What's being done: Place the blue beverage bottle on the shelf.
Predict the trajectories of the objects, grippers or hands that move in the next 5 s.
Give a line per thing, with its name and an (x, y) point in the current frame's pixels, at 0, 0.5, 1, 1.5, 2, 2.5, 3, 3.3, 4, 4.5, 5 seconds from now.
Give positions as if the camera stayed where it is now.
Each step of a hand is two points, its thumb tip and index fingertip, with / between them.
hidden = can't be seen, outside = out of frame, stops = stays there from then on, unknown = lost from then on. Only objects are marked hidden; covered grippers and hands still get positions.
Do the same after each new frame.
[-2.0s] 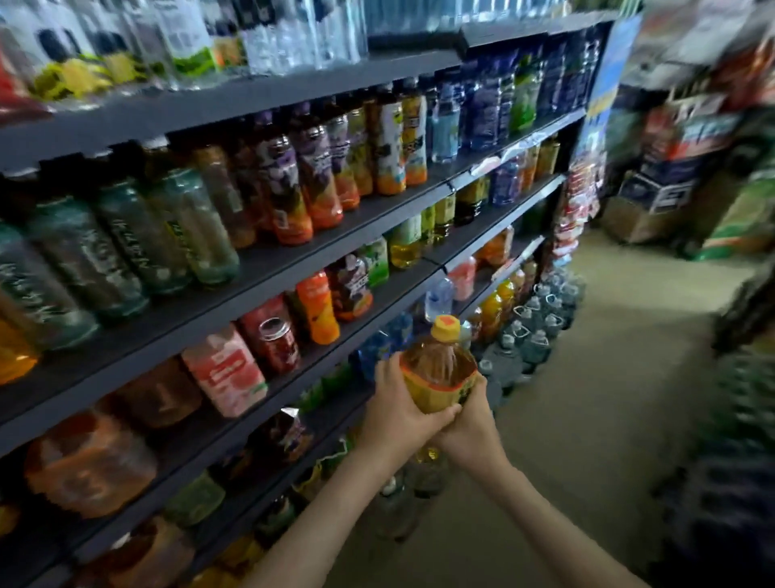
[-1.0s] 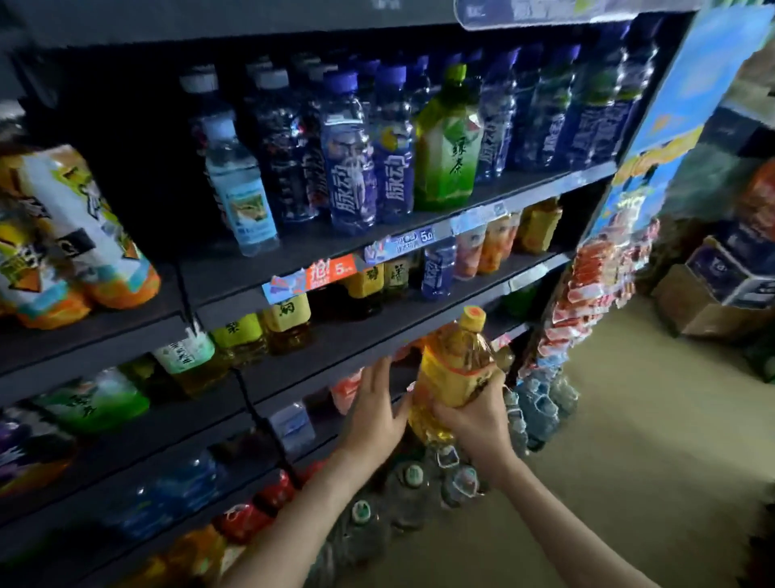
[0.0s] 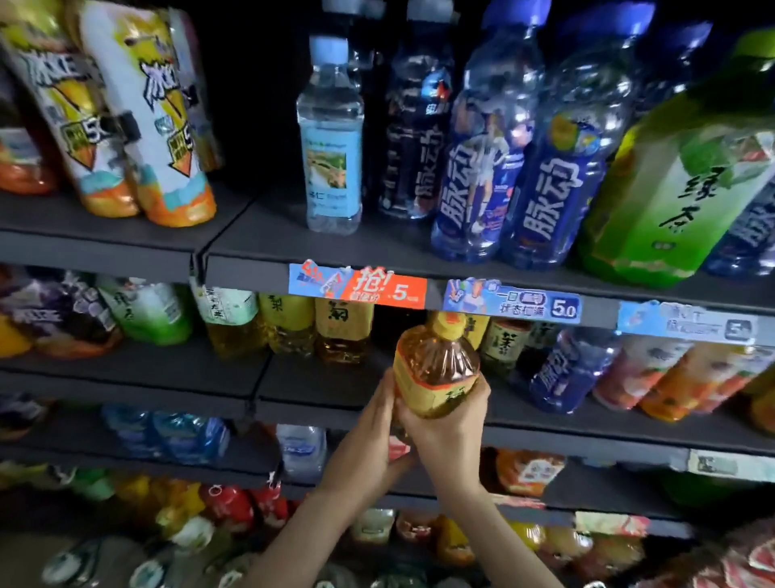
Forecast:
yellow-label chrysanthemum tea bottle: (436, 370) (423, 343) (390, 334) (403, 329) stops
blue Mizone beverage bottle: (572, 367) (572, 367) (572, 367) (572, 367) (572, 367) (586, 347) (586, 445) (729, 400) outside (709, 230) (641, 220)
large green tea bottle: (684, 182) (684, 182) (684, 182) (684, 182) (684, 182) (684, 182) (684, 182) (684, 182) (705, 183) (660, 195) (699, 196)
left hand: (428, 445)/(392, 361) (392, 396)/(375, 347) (363, 368)/(349, 318) (393, 359)/(395, 313) (436, 359)/(427, 311) (457, 381)/(483, 334) (542, 459)/(548, 385) (652, 432)/(684, 324) outside/(748, 44) outside/(716, 79) outside
right hand: (390, 401)/(458, 362) (381, 375)/(457, 349) (381, 362)/(398, 329) (417, 360)/(424, 322) (461, 352)/(501, 330) (529, 364)/(608, 359) (541, 479)/(587, 435) (681, 438)/(726, 394) outside outside (751, 228)/outside

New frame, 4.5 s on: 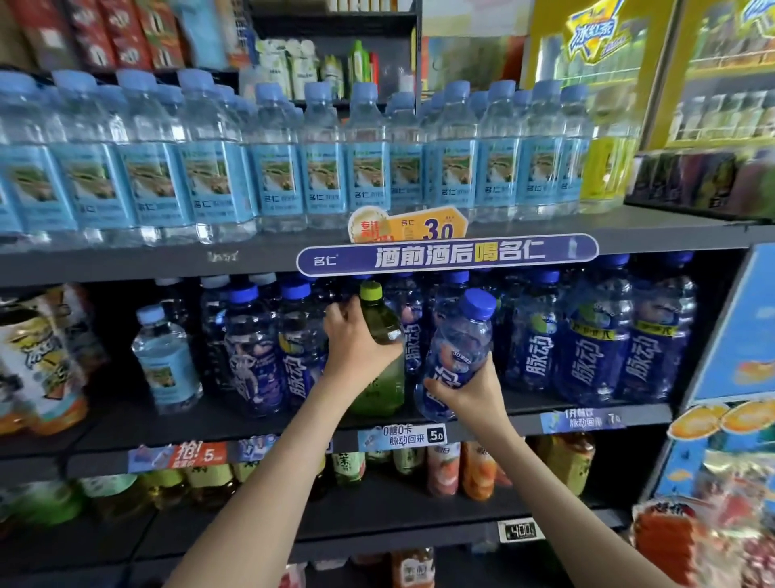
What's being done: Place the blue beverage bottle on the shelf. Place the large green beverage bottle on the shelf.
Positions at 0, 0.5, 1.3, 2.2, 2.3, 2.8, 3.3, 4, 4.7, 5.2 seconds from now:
blue Mizone beverage bottle: (457, 352) (427, 345) (420, 333) (420, 333) hidden hidden hidden hidden hidden hidden
large green tea bottle: (377, 354) (366, 366) (348, 501) outside outside outside outside outside outside outside
left hand: (400, 342)/(362, 302) (365, 311)/(355, 315) (355, 434)/(347, 430) outside outside/(541, 584) outside outside outside outside outside
right hand: (426, 383)/(459, 349) (408, 376)/(448, 334) (389, 465)/(383, 455) outside outside outside outside outside outside outside

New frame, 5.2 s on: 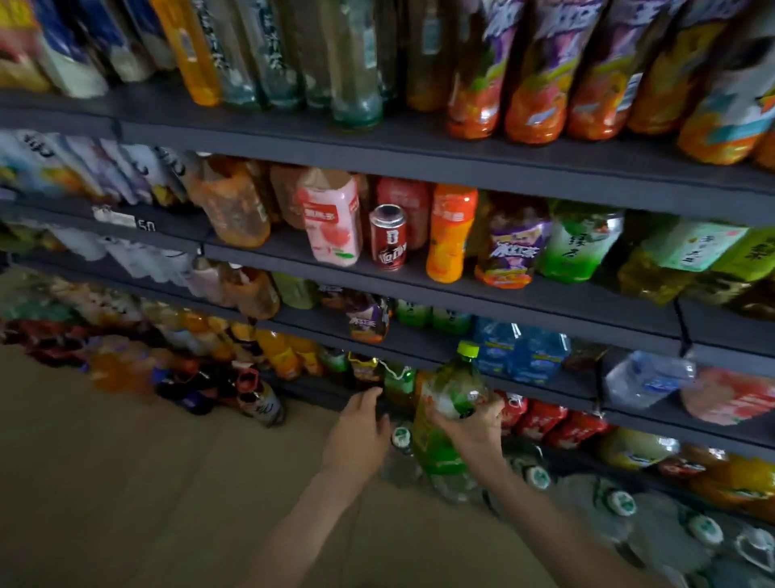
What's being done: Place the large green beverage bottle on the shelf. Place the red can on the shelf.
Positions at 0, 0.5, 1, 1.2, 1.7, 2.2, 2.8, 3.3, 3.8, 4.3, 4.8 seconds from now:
large green tea bottle: (448, 410) (410, 329) (404, 317) (399, 320) (389, 322) stops
large purple-label iced tea bottle: (513, 245) (513, 245) (513, 245) (513, 245) (513, 245) (523, 251) (365, 335) (324, 319) (329, 302) (309, 303) (306, 306)
left hand: (384, 410)/(378, 381) (364, 341)/(358, 311) (366, 340)/(352, 309) (368, 335)/(352, 306) (437, 294)/(434, 255) (446, 298)/(440, 248) (309, 339)/(302, 303) (284, 323)/(271, 288) (285, 313)/(276, 287) (260, 320)/(257, 292) (105, 259)/(123, 251)
right hand: (421, 402)/(488, 398) (388, 335)/(436, 326) (380, 333)/(430, 319) (383, 342)/(423, 320) (471, 270)/(530, 258) (482, 256)/(563, 247) (320, 341)/(386, 328) (293, 326)/(335, 318) (297, 309)/(339, 304) (285, 317)/(310, 301) (121, 250)/(123, 239)

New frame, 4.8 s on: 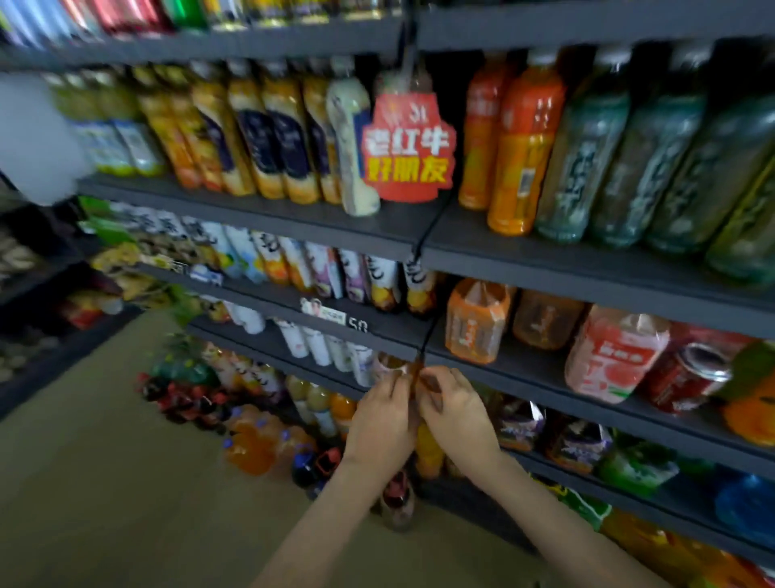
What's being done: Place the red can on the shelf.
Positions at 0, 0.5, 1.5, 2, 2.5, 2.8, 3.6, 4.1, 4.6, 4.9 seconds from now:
red cola can: (688, 377) (688, 377) (688, 377) (688, 377) (688, 377) (688, 377) (684, 370) (672, 344) (272, 71) outside
left hand: (413, 401)/(412, 384) (288, 271)/(288, 239) (447, 328)/(449, 286) (486, 326)/(461, 275) (488, 328)/(462, 295) (473, 349)/(452, 308) (602, 401)/(606, 350) (653, 374)/(651, 307) (245, 141)/(266, 127) (181, 68)/(193, 50)
right hand: (423, 389)/(420, 374) (304, 275)/(304, 255) (497, 351)/(511, 331) (550, 362)/(561, 340) (462, 333)/(509, 301) (495, 342)/(522, 319) (666, 380)/(709, 370) (646, 339)/(732, 288) (210, 49)/outside outside

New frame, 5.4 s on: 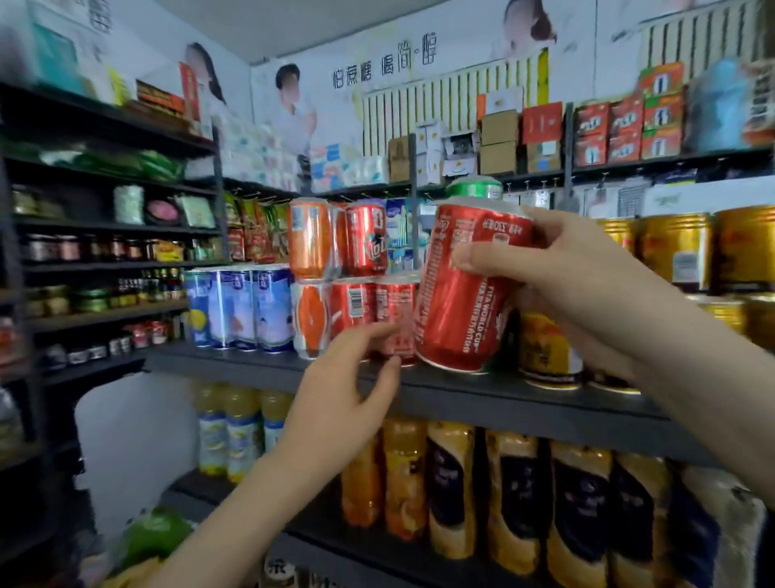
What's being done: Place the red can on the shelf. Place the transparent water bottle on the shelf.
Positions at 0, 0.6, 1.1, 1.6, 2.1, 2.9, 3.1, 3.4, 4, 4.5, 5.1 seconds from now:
red cola can: (470, 285) (352, 234) (346, 236) (346, 233) (345, 232) (346, 232) (346, 232) hidden hidden hidden hidden
left hand: (400, 360)/(407, 329) (310, 253)/(283, 220) (323, 255)/(291, 218) (324, 272)/(280, 228) (321, 275)/(281, 233) (332, 413)/(330, 370) (400, 497)/(405, 451) outside unknown
right hand: (454, 269)/(461, 229) (325, 217)/(363, 197) (324, 228)/(357, 199) (327, 263)/(363, 196) (331, 269)/(361, 197) (351, 396)/(356, 367) (415, 474)/(417, 445) outside unknown

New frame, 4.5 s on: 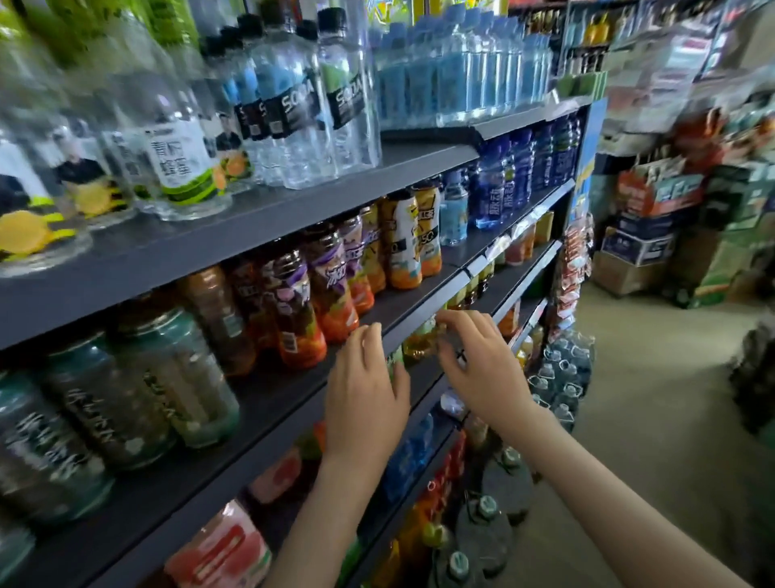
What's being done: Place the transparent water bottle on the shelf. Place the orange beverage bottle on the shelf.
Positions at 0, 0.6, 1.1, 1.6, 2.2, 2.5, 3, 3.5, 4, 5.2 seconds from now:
transparent water bottle with light blue label: (453, 210) (453, 210) (454, 208) (502, 200) (537, 66) (504, 74) (497, 76) (497, 76) hidden hidden
left hand: (398, 366)/(375, 328) (506, 271)/(488, 249) (469, 235)/(455, 218) (508, 211)/(501, 193) (530, 89)/(522, 46) (520, 87)/(515, 40) (530, 122)/(519, 100) (552, 197)/(536, 192) (571, 236)/(562, 228) (561, 282)/(544, 278)
right hand: (443, 344)/(436, 319) (540, 257)/(533, 242) (452, 222)/(464, 203) (505, 212)/(507, 194) (545, 73)/(550, 69) (517, 79)/(517, 78) (540, 120)/(537, 101) (550, 198)/(538, 195) (569, 226)/(563, 221) (554, 276)/(541, 272)

